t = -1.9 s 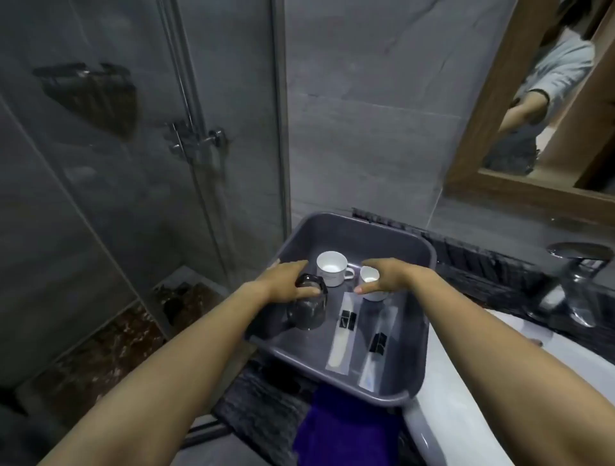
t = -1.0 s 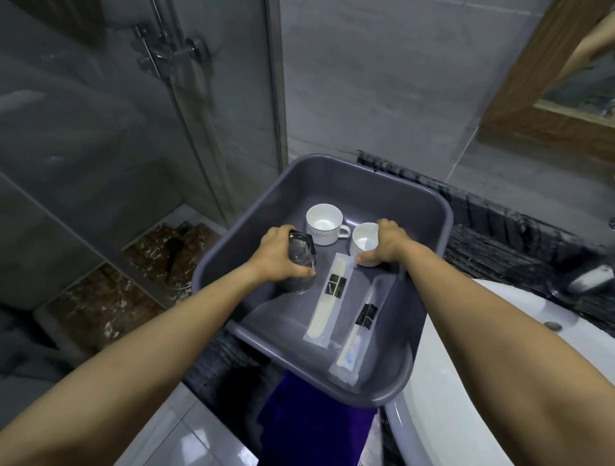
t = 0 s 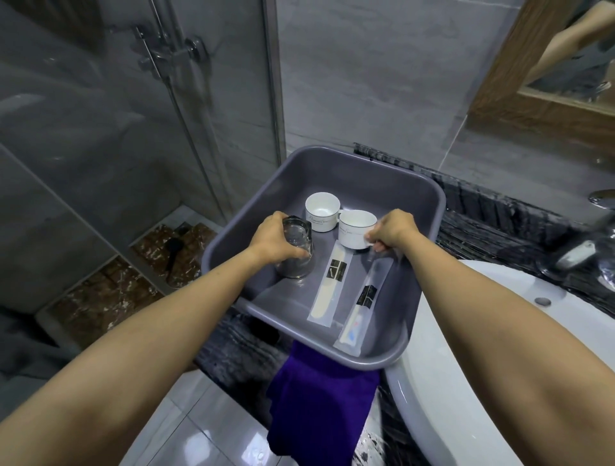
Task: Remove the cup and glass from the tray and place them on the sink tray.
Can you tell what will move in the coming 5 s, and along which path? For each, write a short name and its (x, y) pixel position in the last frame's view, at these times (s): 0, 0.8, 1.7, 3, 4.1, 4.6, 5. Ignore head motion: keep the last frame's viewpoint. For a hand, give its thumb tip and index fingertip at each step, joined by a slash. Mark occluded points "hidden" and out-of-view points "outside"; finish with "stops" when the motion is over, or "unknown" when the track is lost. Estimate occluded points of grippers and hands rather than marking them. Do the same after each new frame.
clear faceted glass: (296, 246) (374, 213) outside outside outside outside outside
white cup with handle: (357, 229) (488, 221) outside outside outside stops
left hand: (308, 255)/(288, 222) (393, 228)/(373, 170) outside outside outside outside outside
right hand: (368, 244)/(372, 240) (524, 238)/(535, 245) outside outside outside outside outside

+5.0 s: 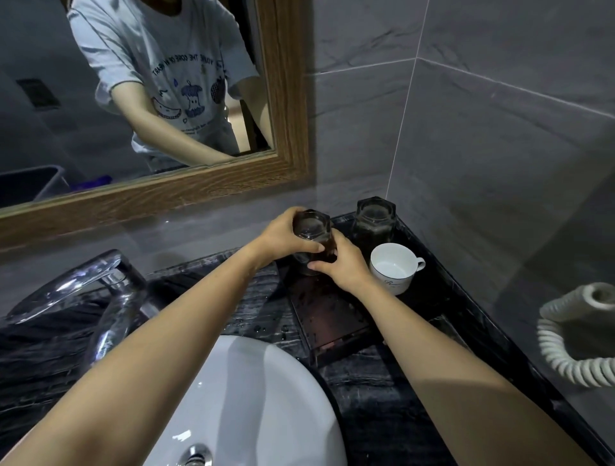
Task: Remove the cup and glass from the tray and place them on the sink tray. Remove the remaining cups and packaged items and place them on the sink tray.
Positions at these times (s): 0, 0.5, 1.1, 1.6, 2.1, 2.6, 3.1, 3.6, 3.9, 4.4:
clear faceted glass: (314, 239) (311, 238) (311, 243) (312, 242) (218, 297) stops
left hand: (324, 248)/(309, 212) (316, 246)/(306, 213) (318, 250)/(308, 216) (302, 251)/(292, 219) (286, 283)/(265, 261) outside outside outside outside outside
right hand: (304, 265)/(324, 231) (308, 261)/(322, 228) (311, 266)/(324, 232) (309, 267)/(327, 233) (306, 302)/(333, 265) outside outside outside outside outside

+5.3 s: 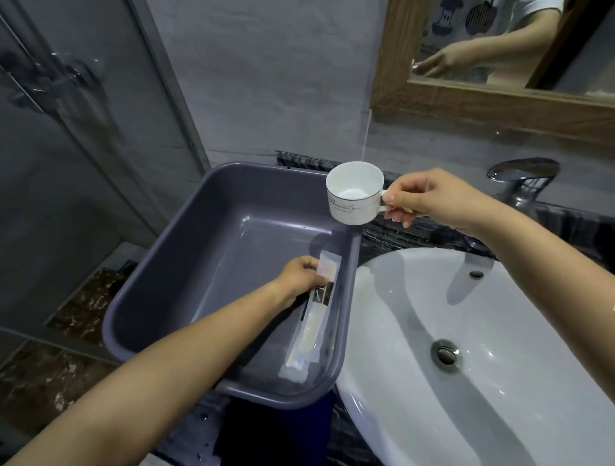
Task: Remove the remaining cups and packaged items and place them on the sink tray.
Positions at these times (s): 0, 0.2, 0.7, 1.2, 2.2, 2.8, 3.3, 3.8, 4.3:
white cup with handle: (355, 193) (382, 195) outside outside outside outside outside outside outside
packaged comb: (315, 309) (313, 292) (367, 194) outside outside outside outside outside outside
packaged toothbrush: (295, 370) (300, 360) (365, 292) outside outside outside outside outside outside
left hand: (327, 283)/(326, 272) (320, 267)/(319, 254) (370, 155)/(361, 130) outside outside outside outside outside outside
right hand: (383, 198)/(385, 210) (400, 199)/(402, 212) (593, 192)/(584, 207) outside outside outside outside outside outside

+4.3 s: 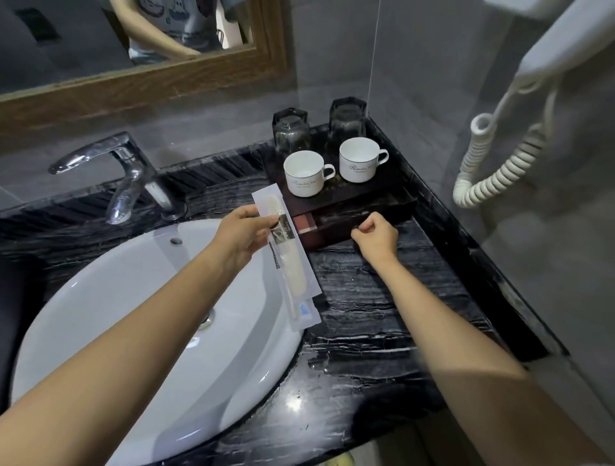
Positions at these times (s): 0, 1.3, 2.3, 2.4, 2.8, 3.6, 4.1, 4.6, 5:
packaged comb: (286, 242) (351, 218) (345, 225) (346, 225) (340, 228) (348, 236) stops
packaged toothbrush: (304, 312) (315, 246) (279, 230) (282, 230) (290, 228) (371, 227) (396, 238) (384, 231) (377, 230)
dark wooden tray drawer: (355, 227) (368, 249) (368, 249) (368, 249) (368, 249) (368, 249) (375, 261) (388, 280) (387, 277)
left hand: (279, 223)/(274, 210) (304, 218)/(306, 201) (259, 211)/(264, 195) (262, 211)/(266, 196) (271, 206)/(275, 192) (335, 236)/(334, 227) (327, 269)/(345, 261) (342, 290)/(354, 281) (342, 289)/(353, 279)
right hand: (355, 231)/(361, 232) (354, 225)/(355, 227) (343, 225)/(356, 226) (343, 224)/(358, 223) (346, 238)/(354, 231) (372, 233)/(369, 231) (398, 242)/(400, 243) (387, 235)/(386, 234) (385, 246)/(389, 245)

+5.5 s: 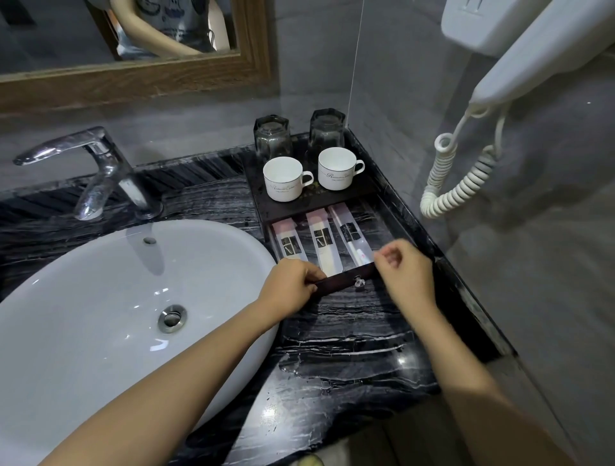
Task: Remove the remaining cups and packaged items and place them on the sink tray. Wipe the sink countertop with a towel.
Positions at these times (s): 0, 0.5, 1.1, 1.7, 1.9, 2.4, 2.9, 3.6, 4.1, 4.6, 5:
dark wooden tray drawer: (356, 276) (350, 265) (332, 229) (324, 212) stops
left hand: (312, 283)/(324, 273) (278, 228)/(270, 205) (288, 235)/(273, 208) (290, 236)/(272, 206) (289, 236)/(270, 206) (269, 258)/(259, 219) (148, 352)/(160, 316) outside outside outside outside
right hand: (376, 253)/(379, 256) (347, 269)/(354, 269) (332, 232)/(336, 234) (322, 219)/(327, 218) (321, 219)/(328, 216) (299, 244)/(328, 216) (189, 336)/(226, 298) outside outside outside outside

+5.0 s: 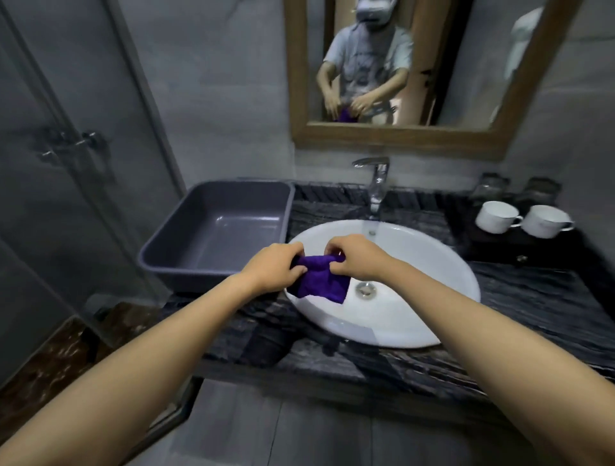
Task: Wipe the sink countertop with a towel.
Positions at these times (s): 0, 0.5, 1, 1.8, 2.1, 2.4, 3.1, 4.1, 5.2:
purple towel: (320, 277) (499, 273) (603, 298) (576, 313) (567, 298) (528, 285) (504, 284) (525, 328) (596, 336)
left hand: (305, 265)/(300, 261) (488, 255)/(485, 247) (593, 283)/(591, 276) (491, 280)/(487, 269) (496, 279)/(469, 265) (490, 278)/(472, 261) (507, 277)/(476, 258) (513, 318)/(483, 291) (505, 328)/(480, 299)
right hand: (332, 266)/(328, 260) (527, 271)/(500, 255) outside (566, 312)/(550, 300) (555, 291)/(551, 279) (518, 284)/(510, 268) (502, 287)/(483, 270) (521, 330)/(497, 313) (592, 337)/(583, 318)

